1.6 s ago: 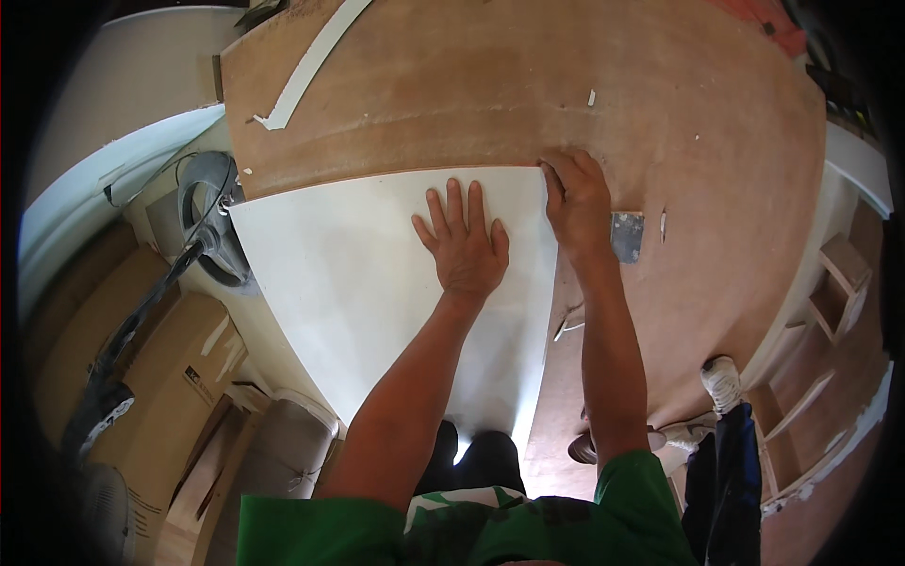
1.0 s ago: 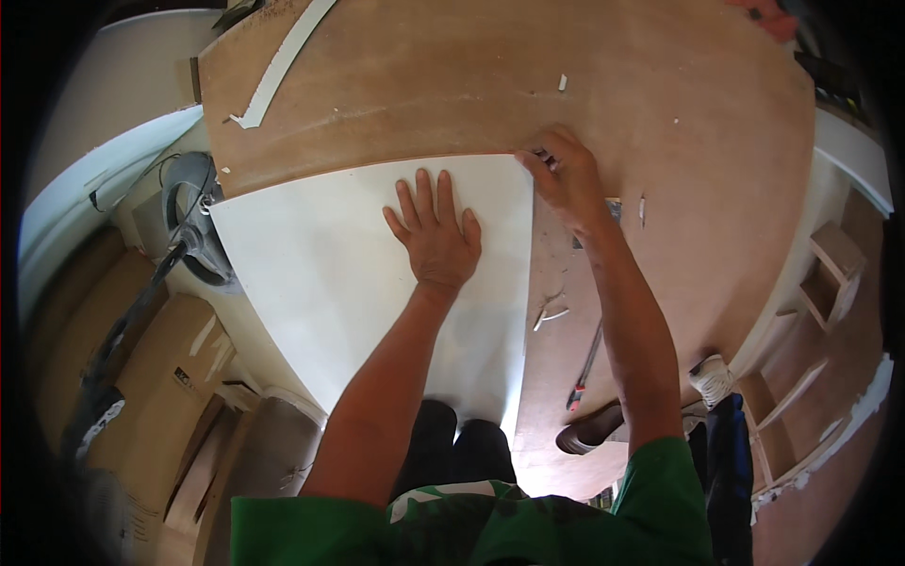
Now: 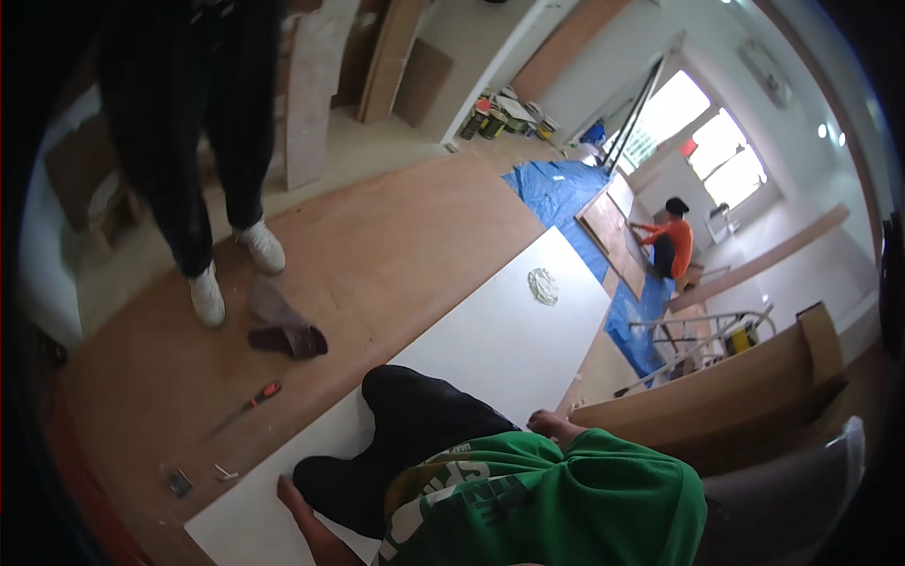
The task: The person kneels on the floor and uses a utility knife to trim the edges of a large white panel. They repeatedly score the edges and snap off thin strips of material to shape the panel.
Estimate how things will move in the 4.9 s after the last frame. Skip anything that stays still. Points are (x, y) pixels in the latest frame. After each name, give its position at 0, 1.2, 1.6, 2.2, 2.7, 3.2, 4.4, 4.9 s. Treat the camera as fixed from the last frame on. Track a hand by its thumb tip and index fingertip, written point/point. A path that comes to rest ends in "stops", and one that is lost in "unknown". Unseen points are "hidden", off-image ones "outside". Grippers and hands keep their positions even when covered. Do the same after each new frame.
left hand: (281, 475)/(284, 474) (749, 370)/(737, 387) (717, 401)/(716, 398) (331, 454)/(311, 451) (329, 451)/(309, 454) stops
right hand: (527, 426)/(530, 423) (687, 259)/(697, 250) (694, 249)/(709, 233) (578, 261)/(583, 255) (406, 412)/(401, 384) stops

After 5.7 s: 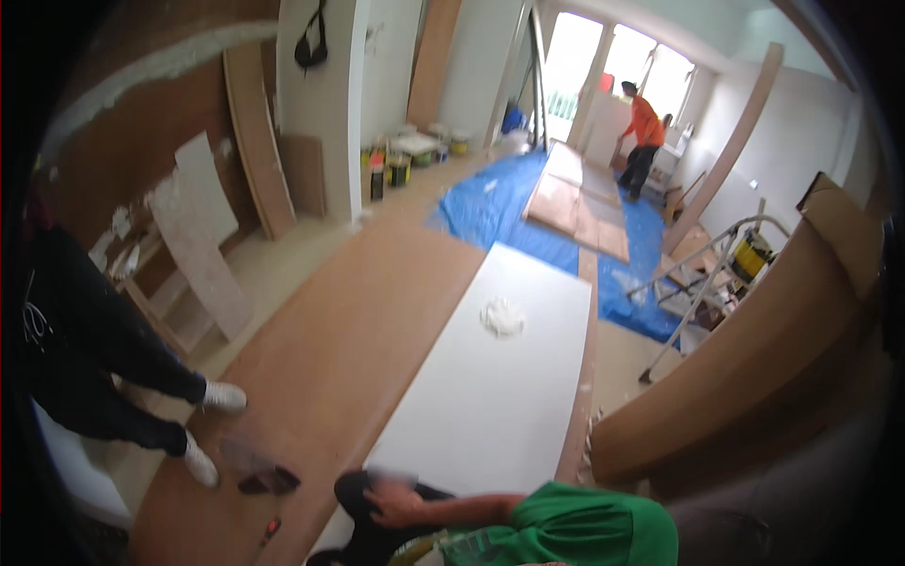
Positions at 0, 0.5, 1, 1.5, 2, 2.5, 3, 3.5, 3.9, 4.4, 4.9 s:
left hand: (332, 562)/outside (331, 560)/outside (332, 561)/outside (332, 560)/outside (330, 565)/outside (330, 565)/outside (329, 565)/outside (330, 565)/outside (331, 565)/outside (336, 549)/(320, 548) (462, 535)/(518, 506)
right hand: (375, 516)/(368, 492) (375, 515)/(367, 492) (374, 515)/(368, 493) (375, 515)/(369, 492) (374, 517)/(368, 496) (596, 219)/(612, 191) (623, 202)/(629, 174) (618, 206)/(626, 176) (575, 295)/(583, 269) (507, 476)/(504, 460) (495, 496)/(489, 487)

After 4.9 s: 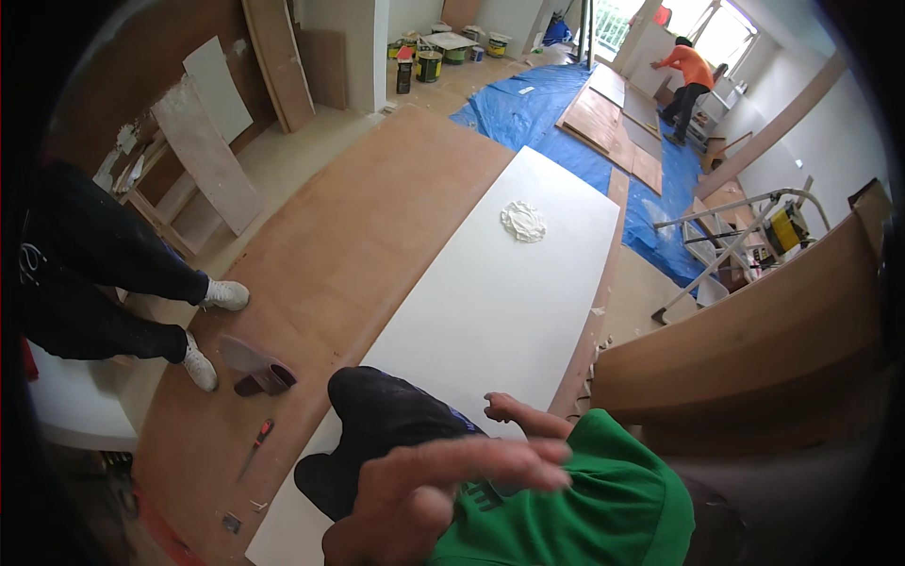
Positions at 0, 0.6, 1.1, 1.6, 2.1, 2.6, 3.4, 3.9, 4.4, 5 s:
small plywood board with one white face: (649, 65) (649, 65) (649, 65) (649, 65) (649, 65) (649, 65) (649, 65) (649, 65) (649, 65) (666, 127)
left hand: (430, 485)/(509, 455) outside (350, 467)/(333, 465) (340, 483)/(319, 489) (322, 482)/(306, 492) stops
right hand: (491, 411)/(486, 399) (489, 406)/(487, 394) (481, 383)/(474, 377) (499, 374)/(497, 363) (552, 298)/(556, 287) (586, 243)/(591, 230) (595, 244)/(600, 231) (607, 246)/(612, 233) (600, 237)/(606, 224) (670, 201)/(687, 201)

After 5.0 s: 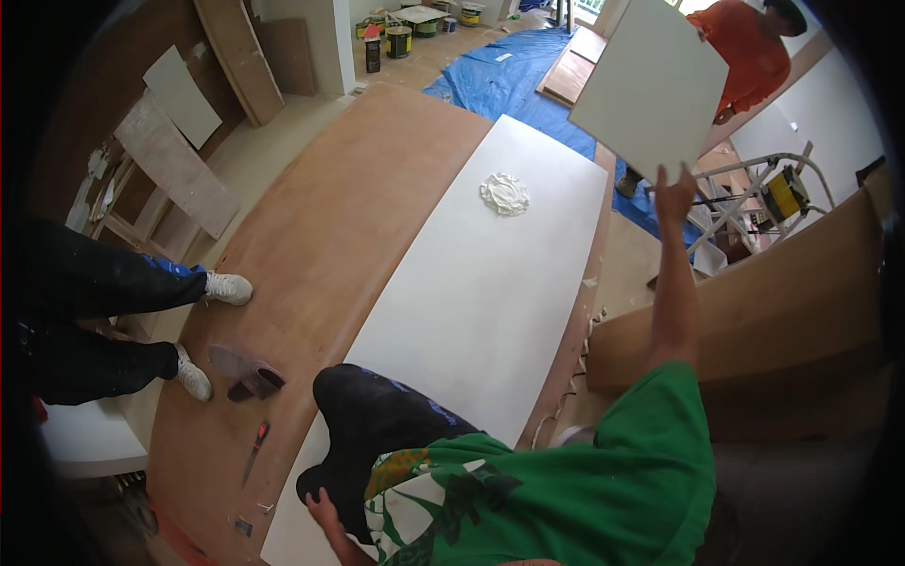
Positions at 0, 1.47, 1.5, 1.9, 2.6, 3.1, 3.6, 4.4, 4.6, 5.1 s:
small plywood board with one white face: (651, 88) outside outside (353, 508) outside outside outside outside outside outside
left hand: (317, 488)/(306, 493) (343, 375)/(333, 368) (336, 379)/(332, 373) (332, 540)/(327, 517) outside outside outside outside outside outside
right hand: (660, 168)/(678, 167) (550, 354)/(527, 317) (533, 372)/(510, 335) (392, 490)/(362, 504) outside outside outside outside outside outside

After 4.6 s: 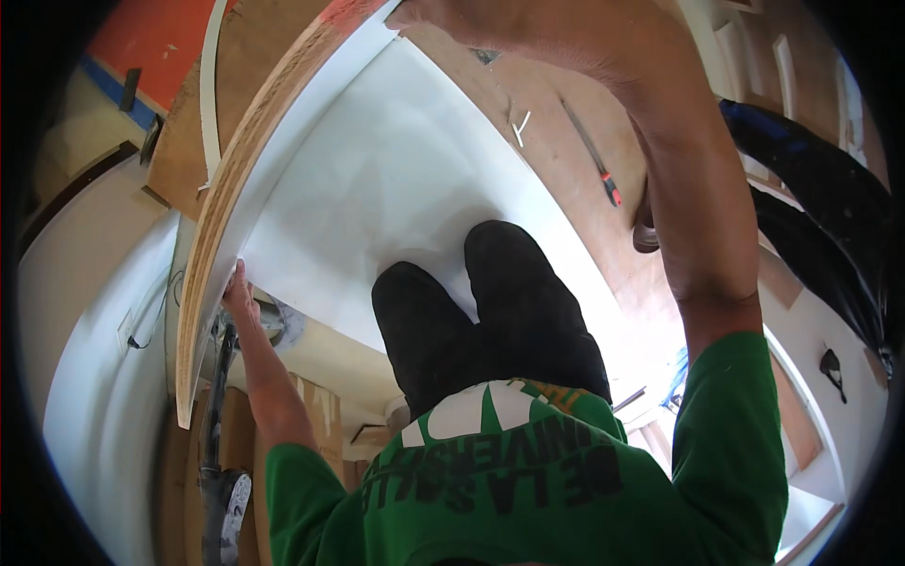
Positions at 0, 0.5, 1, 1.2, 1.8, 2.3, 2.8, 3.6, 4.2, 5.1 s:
small plywood board with one white face: (269, 156) (259, 158) (313, 144) (339, 113) (269, 126) (272, 136) (290, 140) (256, 147) (276, 140) (261, 153)
left hand: (241, 263)/(227, 264) (238, 264)/(225, 265) (227, 300)/(213, 301) (214, 375)/(188, 400) (201, 297)/(182, 302) (206, 311)/(186, 303) (216, 299)/(191, 283) (174, 265)/(181, 270) (224, 210)/(221, 202) (214, 225)/(207, 234)
right hand: outside outside outside (444, 18)/outside (412, 69)/(419, 43) (389, 65)/(392, 43) (399, 56)/(402, 45) (436, 17)/(443, 8) (443, 8)/(450, 4) (444, 10)/(451, 3)

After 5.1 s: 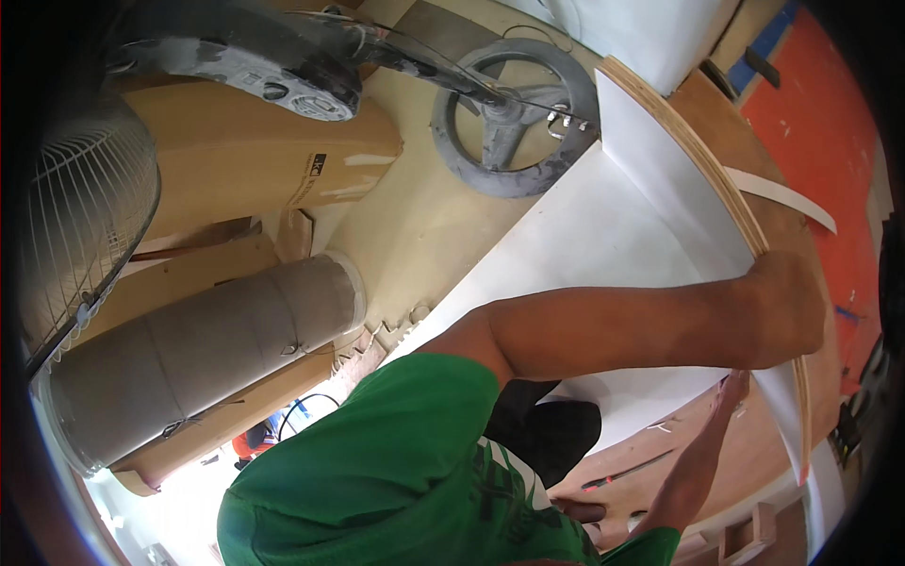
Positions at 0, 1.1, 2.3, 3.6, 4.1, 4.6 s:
small plywood board with one white face: (693, 212) (738, 297) (701, 334) (759, 306) (729, 327) outside
left hand: (772, 332)/(772, 323) (733, 244)/(749, 220) (707, 278)/(731, 271) (749, 260)/(769, 220) (723, 281)/(763, 266) outside
right hand: (743, 360)/(743, 360) (715, 332)/(735, 345) (710, 340)/(729, 345) (574, 412)/(594, 413) (461, 503)/(467, 506) outside

